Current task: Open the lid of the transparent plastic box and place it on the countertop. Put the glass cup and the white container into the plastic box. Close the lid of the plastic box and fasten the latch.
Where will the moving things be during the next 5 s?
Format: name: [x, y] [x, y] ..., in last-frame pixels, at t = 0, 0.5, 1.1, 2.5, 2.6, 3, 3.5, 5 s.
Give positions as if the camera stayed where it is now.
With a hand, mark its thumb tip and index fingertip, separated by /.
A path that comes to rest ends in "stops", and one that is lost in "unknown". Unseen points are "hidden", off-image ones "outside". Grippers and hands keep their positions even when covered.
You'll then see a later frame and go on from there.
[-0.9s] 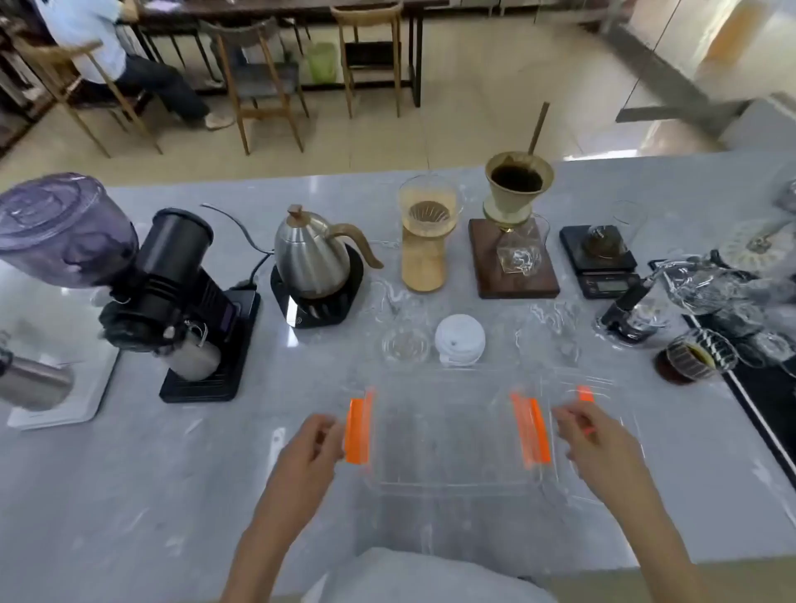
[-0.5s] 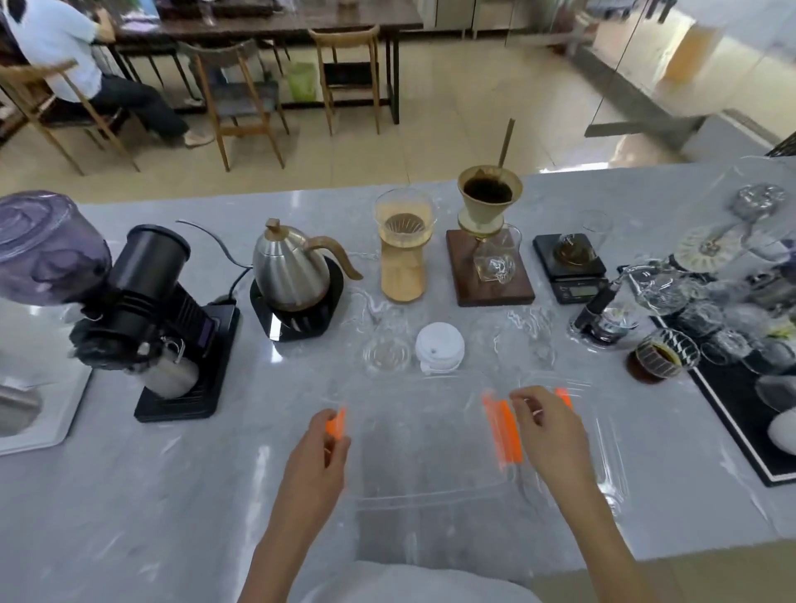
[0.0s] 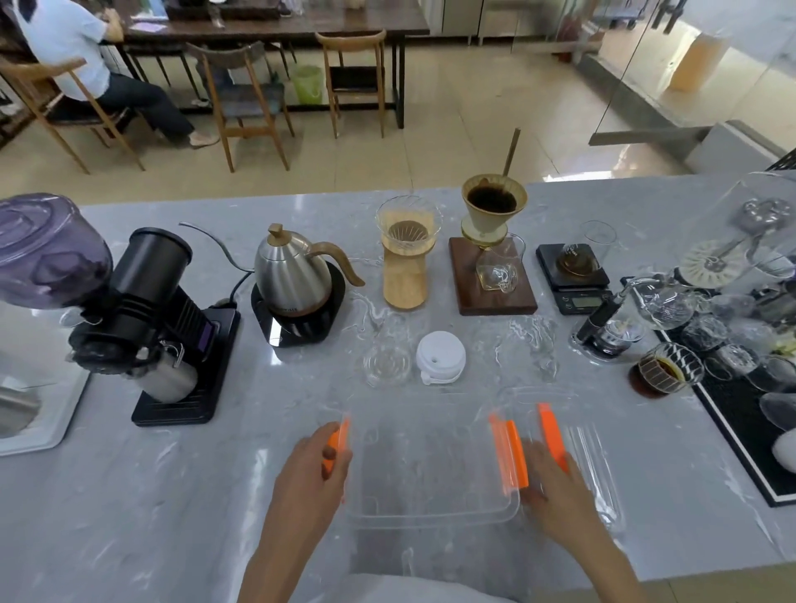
clear plastic box with orange latches: [428, 465] [426, 462] [426, 462] [426, 462] [426, 462] [426, 462] [426, 462] [441, 453]
clear lid with orange handle: [561, 464] [561, 464] [561, 464] [561, 464] [561, 464] [561, 464] [561, 464] [441, 438]
small glass cup: [387, 363] [386, 365] [356, 326] [389, 470] [390, 469] [394, 466] [399, 461] [399, 461]
round white container: [440, 357] [436, 358] [471, 340] [443, 468] [444, 467] [443, 469] [457, 463] [457, 463]
left hand: [344, 448]/[343, 424] [397, 381]/[385, 344] [381, 336]/[354, 331] [404, 460]/[406, 431] [406, 463]/[407, 428] [413, 471]/[407, 427] [355, 435]/[366, 383] [371, 401]/[369, 370]
right hand: [521, 486]/[524, 444] [418, 371]/[432, 332] [459, 339]/[473, 316] [440, 496]/[433, 436] [439, 497]/[431, 429] [440, 485]/[427, 426] [509, 420]/[523, 394] [516, 433]/[512, 430]

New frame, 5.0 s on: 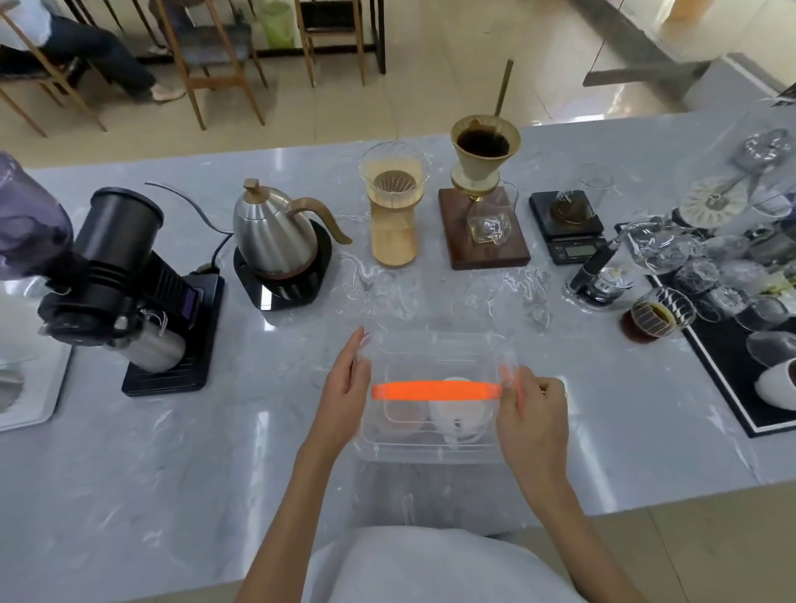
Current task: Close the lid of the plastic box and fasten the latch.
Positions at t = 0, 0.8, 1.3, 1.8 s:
clear plastic box with orange latches: [437, 405] [442, 405] [440, 402] [417, 344]
clear lid with orange handle: [437, 390] [441, 391] [439, 389] [415, 334]
small glass cup: [403, 409] [409, 408] [408, 407] [390, 355]
round white container: [459, 409] [463, 407] [462, 407] [443, 352]
left hand: [364, 359]/[361, 328] [361, 364]/[347, 341] [366, 360]/[347, 332] [385, 381]/[368, 335]
right hand: [511, 381]/[507, 380] [506, 375]/[521, 355] [507, 372]/[514, 340] [464, 366]/[469, 323]

